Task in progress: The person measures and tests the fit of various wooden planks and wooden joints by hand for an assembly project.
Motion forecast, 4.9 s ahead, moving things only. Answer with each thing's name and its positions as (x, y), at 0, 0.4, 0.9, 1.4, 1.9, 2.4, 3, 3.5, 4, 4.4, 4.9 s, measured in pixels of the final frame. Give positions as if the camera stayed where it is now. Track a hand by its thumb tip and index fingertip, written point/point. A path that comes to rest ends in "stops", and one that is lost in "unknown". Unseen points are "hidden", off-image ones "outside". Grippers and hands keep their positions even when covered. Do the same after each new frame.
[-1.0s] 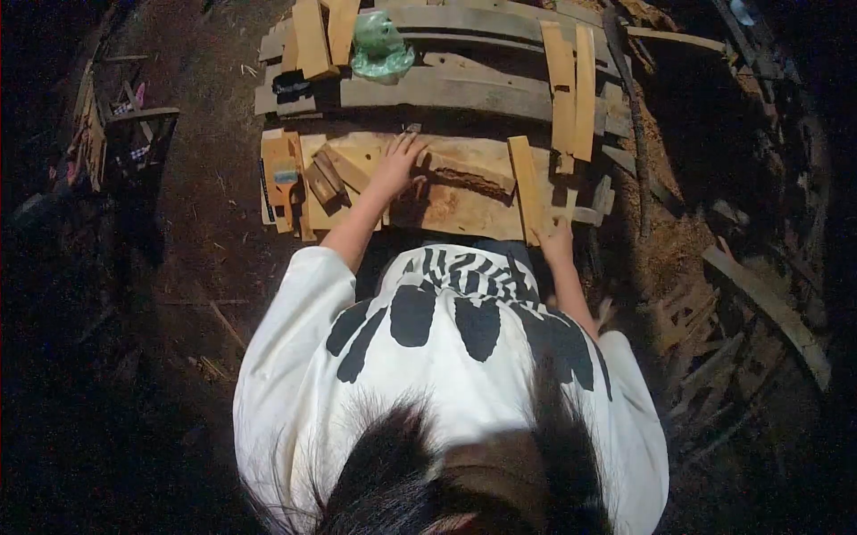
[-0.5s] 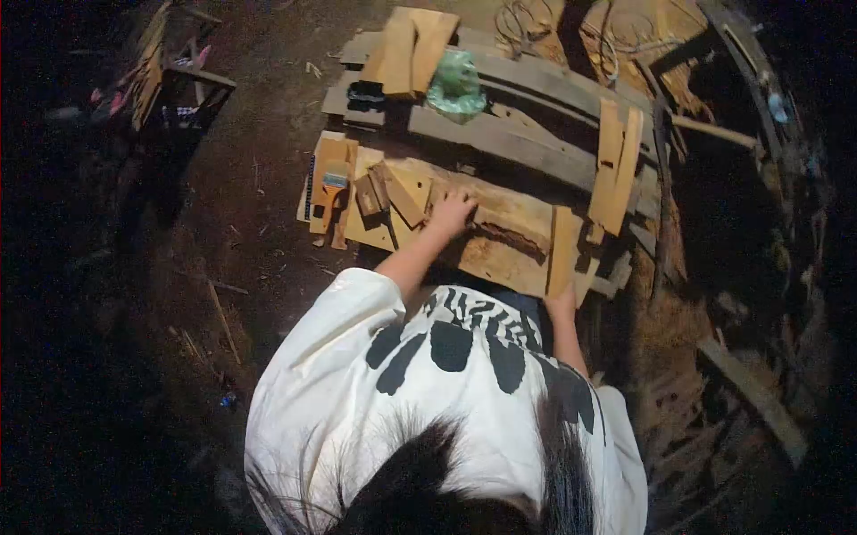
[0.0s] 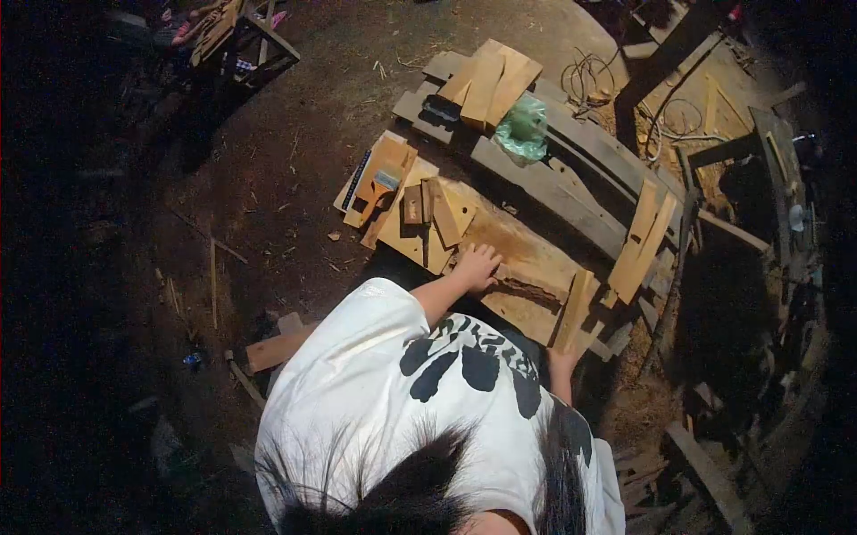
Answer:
left hand: (494, 281)/(500, 255) (513, 300)/(534, 287) (502, 299)/(518, 285) (491, 291)/(518, 286) (495, 291)/(513, 278) (475, 275)/(487, 252) (474, 267)/(487, 252) stops
right hand: (550, 345)/(564, 338) (553, 331)/(559, 333) (546, 298)/(561, 281) (528, 313)/(537, 291) (518, 281)/(525, 285) (520, 285)/(521, 287) (518, 277)/(510, 288) (519, 281)/(515, 285) (512, 292)/(510, 297) (524, 285)/(518, 291) (552, 316)/(563, 313)

